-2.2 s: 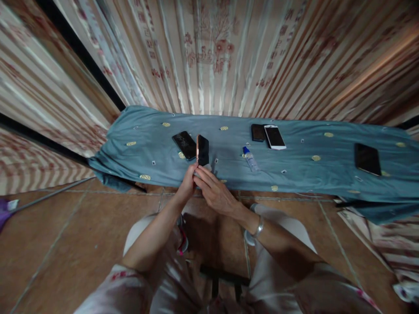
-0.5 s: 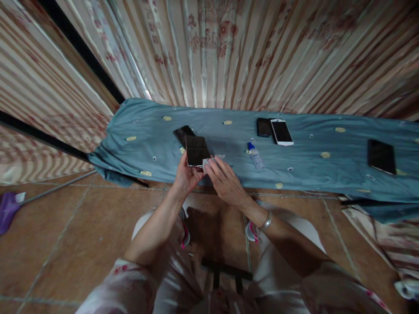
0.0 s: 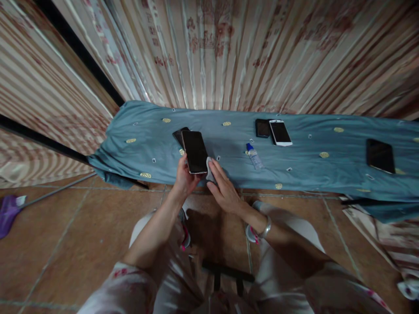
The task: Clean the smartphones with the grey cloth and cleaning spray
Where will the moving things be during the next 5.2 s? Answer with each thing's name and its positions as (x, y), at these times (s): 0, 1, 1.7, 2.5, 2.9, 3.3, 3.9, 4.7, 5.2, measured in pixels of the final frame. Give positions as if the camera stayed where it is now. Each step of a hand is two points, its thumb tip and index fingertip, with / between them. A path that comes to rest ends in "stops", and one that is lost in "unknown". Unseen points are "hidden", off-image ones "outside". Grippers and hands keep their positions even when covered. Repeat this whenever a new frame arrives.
foldable phone with checkered rose-gold case: (195, 153) (209, 160) (212, 161) (219, 169) (221, 172) hidden hidden (221, 178) (224, 179)
grey cleaning cloth: (210, 169) (220, 157) (225, 158) (234, 156) (236, 159) (235, 158) (232, 151) (232, 152) (234, 157)
left hand: (187, 152)/(199, 154) (203, 159)/(208, 158) (205, 159)/(210, 161) (212, 167)/(222, 165) (214, 170)/(224, 173) unknown
right hand: (208, 183)/(209, 160) (220, 165)/(217, 152) (224, 158)/(222, 148) (235, 152)/(228, 146) (235, 152)/(228, 149) (233, 151)/(226, 148) (225, 163)/(215, 160) (224, 165)/(215, 162) (233, 157)/(224, 154)

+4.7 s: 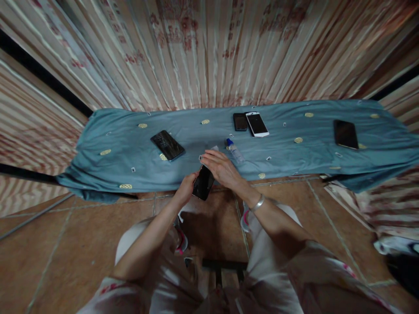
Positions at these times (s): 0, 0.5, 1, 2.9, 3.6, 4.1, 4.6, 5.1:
foldable phone with checkered rose-gold case: (205, 178) (208, 179) (205, 174) (194, 157) (193, 158) (187, 157) (184, 158) (183, 157)
grey cleaning cloth: (212, 151) (215, 155) (219, 159) hidden (208, 173) (207, 177) (206, 181) (206, 182)
left hand: (199, 173)/(202, 178) (202, 174)/(207, 180) (199, 169)/(207, 175) (188, 156)/(196, 158) (191, 158)/(195, 155) (186, 159)/(189, 152) (187, 160)/(182, 149) (189, 162)/(179, 146)
right hand: (206, 165)/(197, 163) (213, 156)/(205, 154) (217, 152)/(211, 150) unknown

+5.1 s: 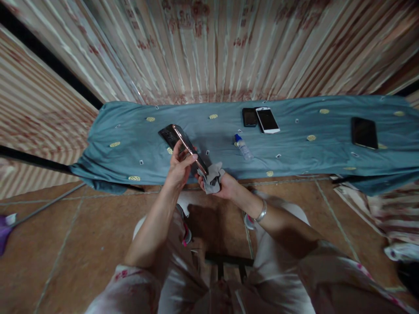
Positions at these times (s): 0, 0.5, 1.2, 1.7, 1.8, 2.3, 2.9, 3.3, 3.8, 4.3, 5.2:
foldable phone with checkered rose-gold case: (191, 151) (189, 152) (194, 149) (197, 148) (195, 149) (208, 157) (216, 165) (212, 166) (215, 167) (222, 169) (212, 162)
grey cleaning cloth: (212, 177) (213, 177) (205, 166) (203, 165) (202, 165) (208, 156) (212, 151) (209, 155) (213, 157) (227, 144) (230, 151)
left hand: (197, 156)/(187, 140) (192, 151)/(182, 143) (203, 153)/(192, 146) (201, 151)/(195, 148) (198, 149)/(194, 148) (203, 151)/(208, 151) (214, 158)/(216, 154) (207, 154)/(215, 156) (214, 159)/(217, 157) (223, 167)/(223, 161) (204, 155)/(218, 157)
right hand: (206, 169)/(200, 169) (204, 167)/(203, 176) (206, 164)/(199, 160) (205, 164)/(198, 159) (204, 166)/(196, 159) (209, 159)/(203, 145) (216, 155)/(206, 143) (213, 160)/(201, 153) (218, 156)/(206, 149) (230, 144)/(220, 136) (232, 143)/(225, 140)

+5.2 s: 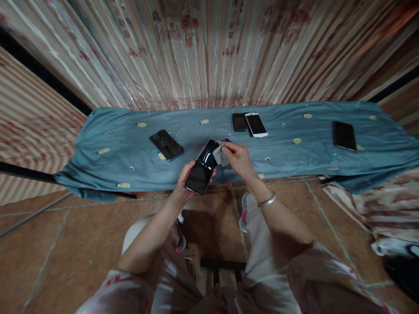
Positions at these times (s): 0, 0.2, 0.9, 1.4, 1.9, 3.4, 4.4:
foldable phone with checkered rose-gold case: (204, 167) (202, 165) (193, 168) (191, 166) (191, 166) (190, 167) (187, 166)
grey cleaning cloth: (221, 155) (219, 155) (201, 168) (195, 178) (198, 181) (198, 172) (198, 173)
left hand: (195, 161)/(210, 162) (192, 158)/(202, 157) (184, 156)/(195, 159) (179, 154)/(196, 157) (180, 155)/(196, 157) (178, 154)/(191, 156) (174, 151)/(186, 155)
right hand: (222, 148)/(216, 145) (221, 148)/(216, 145) (207, 171)/(197, 165) (200, 182)/(191, 180) (202, 178)/(192, 175) (201, 175)/(194, 172) (198, 178)/(192, 171)

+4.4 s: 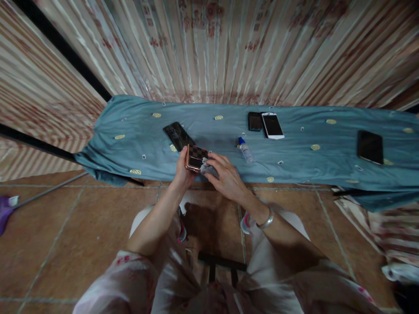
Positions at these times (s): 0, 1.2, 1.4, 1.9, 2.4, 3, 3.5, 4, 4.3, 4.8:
foldable phone with checkered rose-gold case: (197, 160) (201, 159) (203, 158) (199, 157) (197, 157) (203, 162) (198, 157) (197, 154) (202, 150) (211, 149)
grey cleaning cloth: (208, 167) (200, 167) (199, 165) (206, 165) (208, 157) (202, 155) (205, 155) (209, 156) (217, 155) (224, 154)
left hand: (186, 143)/(197, 148) (193, 150)/(201, 150) (194, 152)/(199, 150) (189, 145)/(199, 147) (186, 144)/(198, 146) (197, 149)/(202, 152) (189, 146)/(199, 148) (187, 143)/(196, 147) (191, 142)/(194, 148) (202, 149)/(206, 148)
right hand: (207, 173)/(202, 165) (206, 170)/(193, 164) (206, 169)/(194, 162) (212, 168)/(201, 165) (214, 162)/(203, 156) (206, 162)/(197, 152) (207, 163)/(200, 153) (207, 164)/(202, 152) (215, 155)/(213, 146) (224, 149)/(221, 142)

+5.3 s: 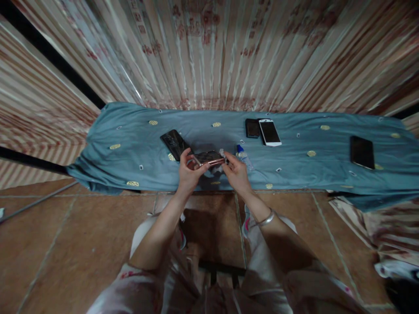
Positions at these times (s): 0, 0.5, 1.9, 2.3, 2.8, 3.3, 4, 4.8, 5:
foldable phone with checkered rose-gold case: (208, 160) (206, 158) (234, 151) (244, 143) (253, 138) (253, 131) (254, 128) stops
grey cleaning cloth: (219, 167) (218, 168) (242, 171) (250, 165) (260, 153) (259, 145) (258, 145) (261, 150) (240, 157)
left hand: (210, 164)/(191, 150) (210, 164)/(190, 145) (236, 160)/(222, 139) (248, 152)/(235, 131) (253, 152)/(240, 132) (252, 146)/(243, 130) (256, 142)/(250, 129) (241, 154)/(235, 142) (231, 152)/(234, 156)
right hand: (222, 163)/(218, 152) (218, 162)/(215, 160) (236, 158)/(237, 163) (246, 148)/(247, 154) (256, 141)/(261, 143) (256, 135)/(261, 138) (257, 133)/(259, 137) (265, 141)/(263, 142) (249, 142)/(241, 144)

